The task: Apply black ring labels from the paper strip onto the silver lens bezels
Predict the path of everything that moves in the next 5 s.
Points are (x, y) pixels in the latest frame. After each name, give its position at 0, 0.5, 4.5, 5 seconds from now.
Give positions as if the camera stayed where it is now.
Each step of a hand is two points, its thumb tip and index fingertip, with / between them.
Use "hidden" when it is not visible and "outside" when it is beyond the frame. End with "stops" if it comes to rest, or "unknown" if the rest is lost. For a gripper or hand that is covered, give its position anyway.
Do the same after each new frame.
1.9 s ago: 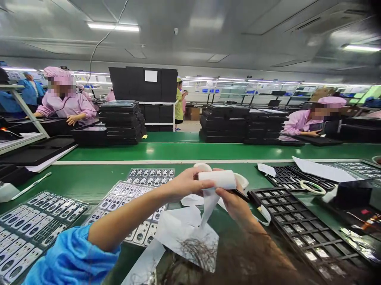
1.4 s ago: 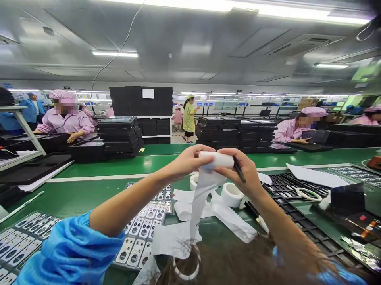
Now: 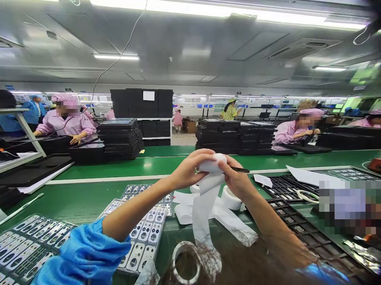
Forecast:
rolled white backing paper strip: (212, 164) (214, 174) (197, 221) (209, 230)
black tweezers: (239, 169) (236, 176) (229, 237) (225, 238)
left hand: (216, 178)/(215, 158) (217, 182)/(216, 169) (197, 224)/(198, 216) unknown
right hand: (219, 160)/(214, 158) (225, 164)/(216, 161) (212, 219)/(205, 226) (209, 233)/(215, 216)

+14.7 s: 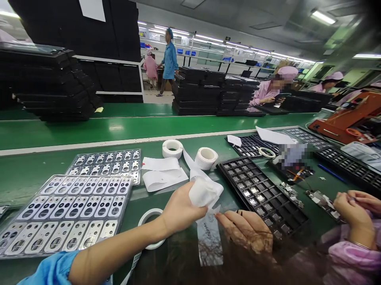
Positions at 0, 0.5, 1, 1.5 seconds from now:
rolled white backing paper strip: (202, 194) (190, 195) (199, 199) (201, 200)
left hand: (207, 210)/(206, 196) (198, 207)/(195, 196) (205, 212)/(203, 199) (206, 210)/(203, 200)
right hand: (223, 221)/(217, 216) (226, 225)/(222, 222) (220, 227)/(213, 220) (220, 228)/(211, 227)

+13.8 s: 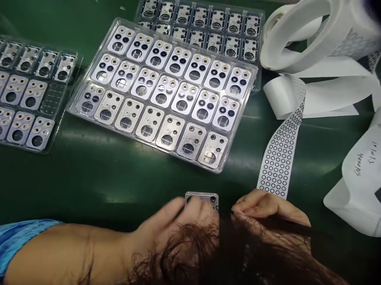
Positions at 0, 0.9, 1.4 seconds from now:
black tweezers: (233, 215) (222, 211) (223, 210)
silver lens bezel: (202, 203) (211, 203) (213, 202)
left hand: (207, 234)/(213, 216) (210, 207)/(215, 200) (211, 211)/(213, 200)
right hand: (237, 211)/(250, 222) (253, 217)/(242, 226) (234, 212)/(242, 226)

